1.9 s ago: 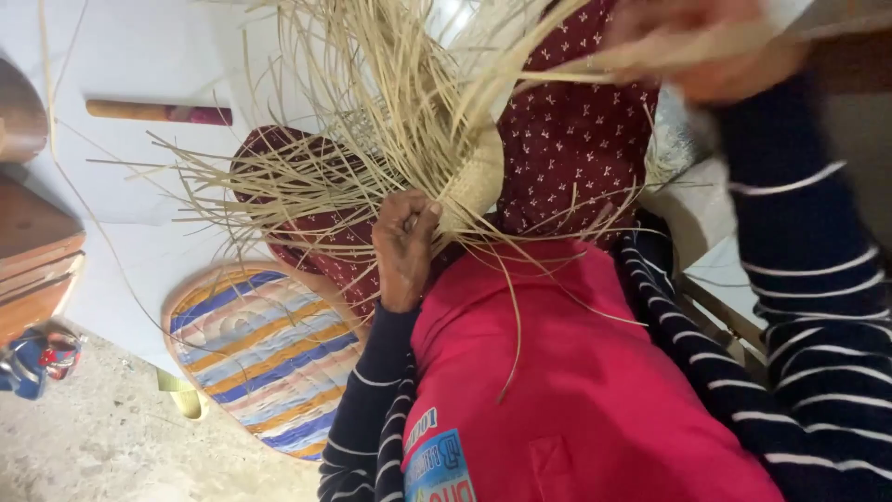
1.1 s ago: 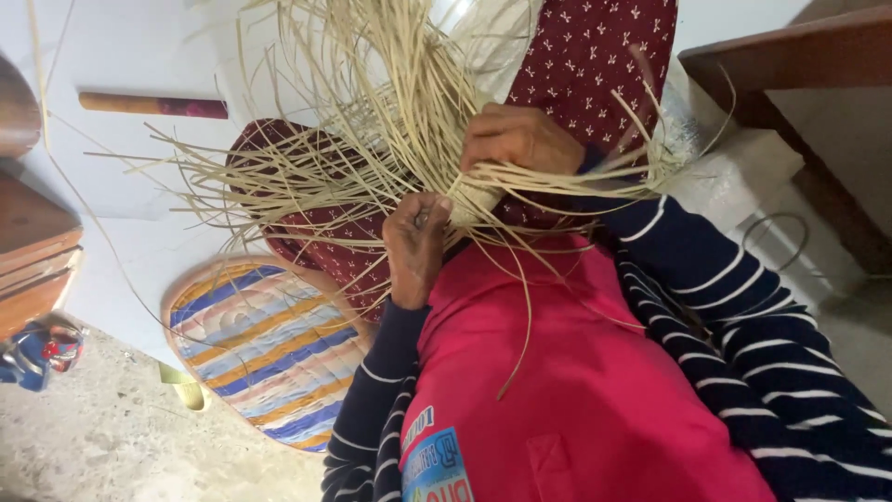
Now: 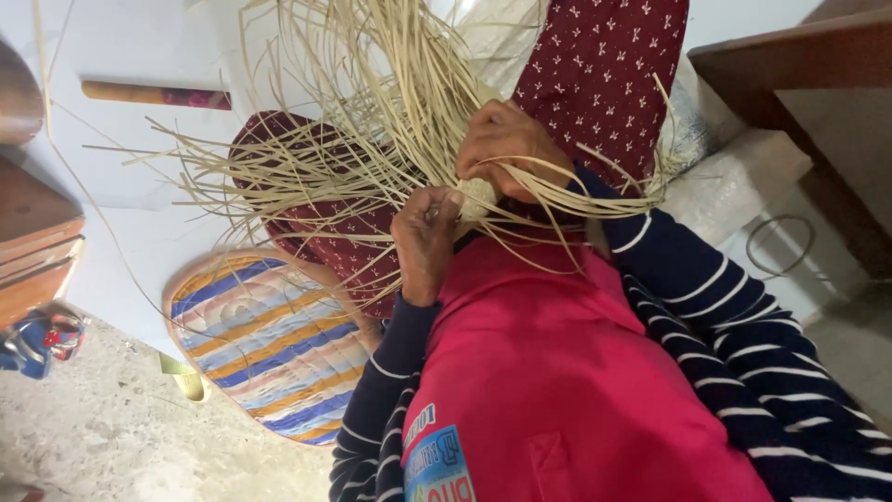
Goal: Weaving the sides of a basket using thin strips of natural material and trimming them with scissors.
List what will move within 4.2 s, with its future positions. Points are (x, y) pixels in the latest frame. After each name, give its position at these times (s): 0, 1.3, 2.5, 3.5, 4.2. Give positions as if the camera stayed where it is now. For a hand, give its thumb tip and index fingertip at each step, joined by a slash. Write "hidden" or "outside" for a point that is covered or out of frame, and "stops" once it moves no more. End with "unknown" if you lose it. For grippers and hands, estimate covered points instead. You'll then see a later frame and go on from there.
partly woven straw basket with long loose strips: (446, 151) (462, 151) (463, 146) (462, 150) (450, 153)
right hand: (465, 178)/(465, 178) (473, 205)/(477, 198) (465, 193)/(473, 192) (473, 208)/(474, 202) (458, 198)/(474, 194)

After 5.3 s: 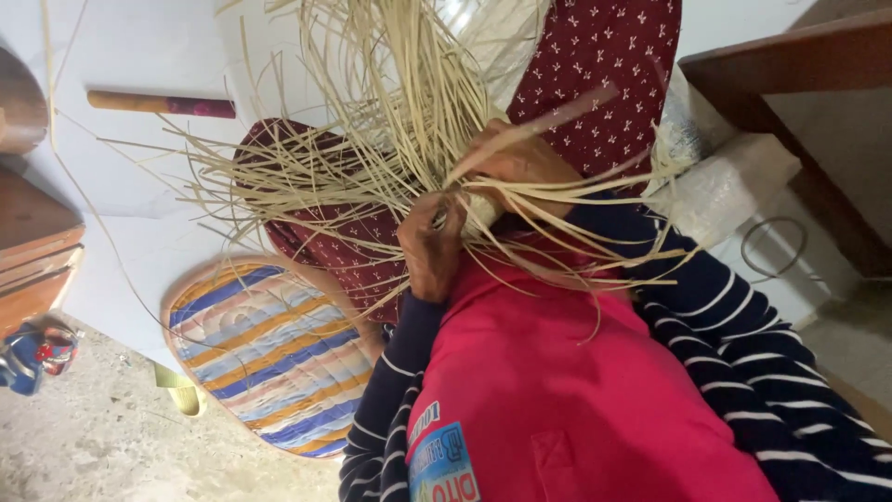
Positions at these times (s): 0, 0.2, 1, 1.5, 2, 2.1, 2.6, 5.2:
left hand: (460, 197)/(458, 203) (460, 199)/(460, 199) (461, 194)/(467, 203) (471, 196)/(470, 208) (472, 194)/(473, 215) (473, 193)/(474, 207) (465, 198)/(469, 195) (474, 189)/(473, 194)
right hand: (493, 128)/(498, 127) (487, 163)/(492, 164) (474, 206)/(473, 203) (467, 184)/(465, 184) (480, 210)/(474, 203) (479, 205)/(474, 198) (474, 196)/(476, 190) (496, 180)/(485, 173)

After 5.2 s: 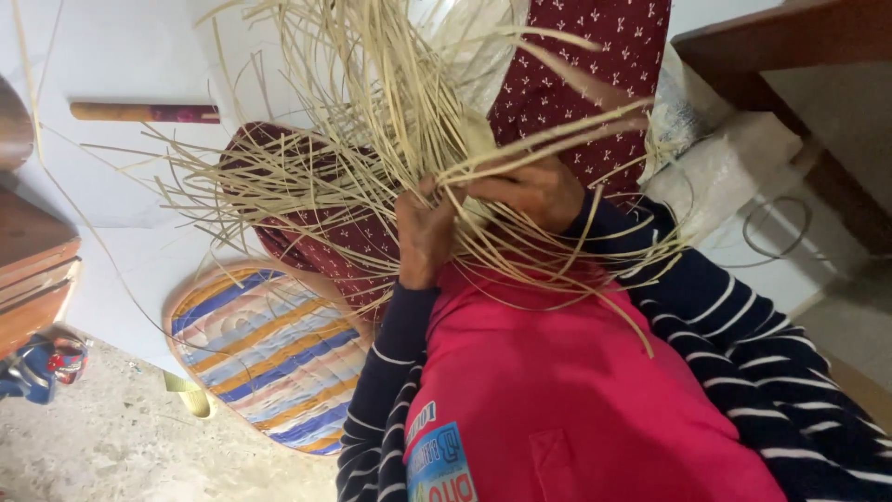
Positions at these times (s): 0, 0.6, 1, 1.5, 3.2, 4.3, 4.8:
partly woven straw basket with long loose strips: (440, 151) (439, 149) (445, 151) (443, 149) (444, 127) stops
left hand: (464, 187)/(463, 192) (464, 190)/(462, 184) (477, 185)/(475, 179) (473, 185)/(476, 180) (447, 133)/(444, 124) (470, 119)/(454, 135) (474, 123)/(464, 131)
right hand: (487, 177)/(476, 171) (486, 144)/(469, 158) (489, 198)/(478, 182) (467, 152)/(464, 146) (700, 169)/(702, 121) (493, 187)/(483, 141) (484, 128)/(459, 115)

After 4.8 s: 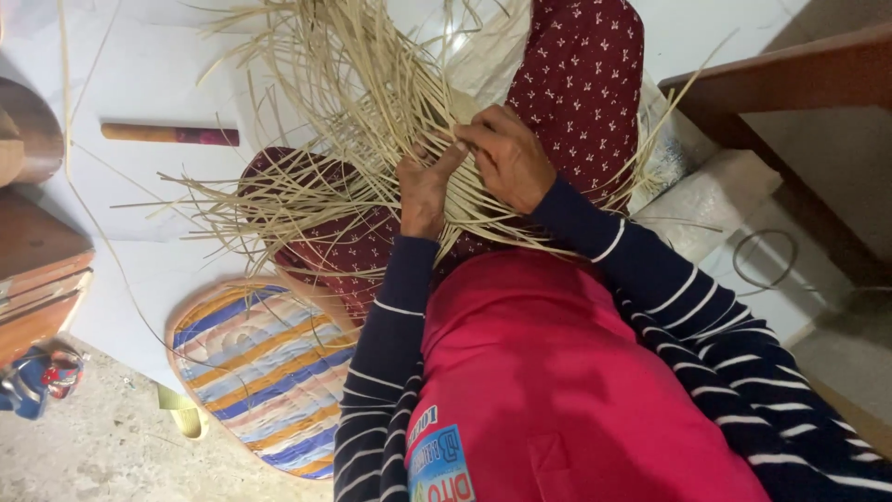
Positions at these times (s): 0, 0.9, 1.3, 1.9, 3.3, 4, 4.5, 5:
partly woven straw basket with long loose strips: (440, 139) (443, 142) (442, 142) (444, 148) (439, 163) (432, 171) stops
left hand: (469, 138)/(459, 146) (469, 154)/(453, 149) (470, 164)/(456, 149) (473, 145)/(456, 164) (451, 170)/(423, 202) (425, 223)/(418, 215) (418, 233)/(422, 229) (426, 224)/(428, 223)
right hand: (478, 144)/(454, 132) (484, 139)/(464, 139) (488, 140)/(470, 143) (431, 251)/(437, 256) (425, 279)/(431, 279) (426, 280)/(425, 279) (436, 275)/(421, 283) (485, 180)/(473, 169)

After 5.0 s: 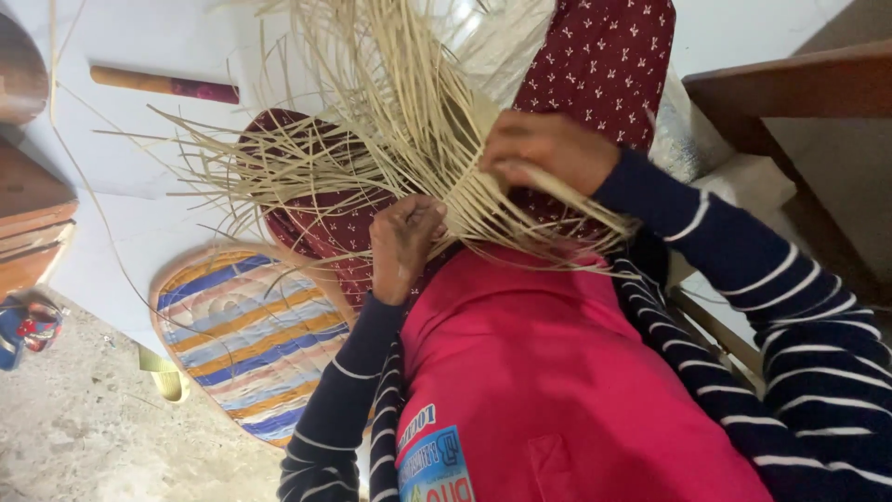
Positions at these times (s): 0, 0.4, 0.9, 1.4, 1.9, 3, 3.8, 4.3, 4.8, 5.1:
left hand: (439, 209)/(440, 209) (444, 208)/(445, 208) (448, 203)/(449, 204) (452, 200)/(453, 200) (455, 202)/(459, 202) (452, 194)/(460, 191) (447, 194)/(451, 200) (460, 193)/(455, 201) (449, 191)/(455, 194) (453, 194)/(456, 206)
right hand: (504, 168)/(494, 156) (487, 172)/(468, 154) (474, 180)/(468, 174) (473, 202)/(463, 185) (467, 201)/(455, 192) (470, 207)/(462, 196) (465, 199)/(461, 186) (445, 171)/(459, 175) (466, 201)/(462, 188) (464, 199)/(464, 199)

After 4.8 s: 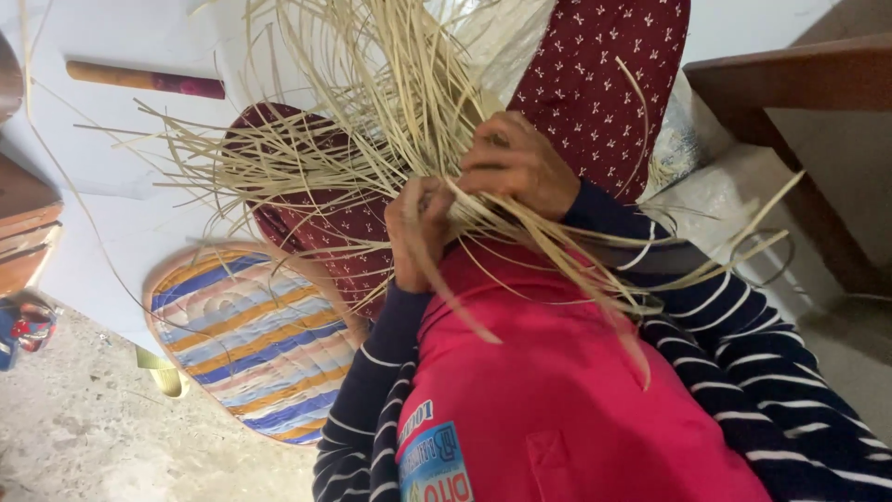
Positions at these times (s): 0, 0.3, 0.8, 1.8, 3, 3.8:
left hand: (448, 188)/(454, 191) (452, 191)/(455, 203) (454, 190)/(447, 207) (463, 187)/(447, 202) (458, 191)/(462, 191) (463, 187)/(465, 198)
right hand: (465, 199)/(461, 185) (464, 197)/(464, 197) (452, 173)/(461, 174) (460, 170)/(465, 166) (471, 194)/(467, 194) (476, 187)/(478, 181)

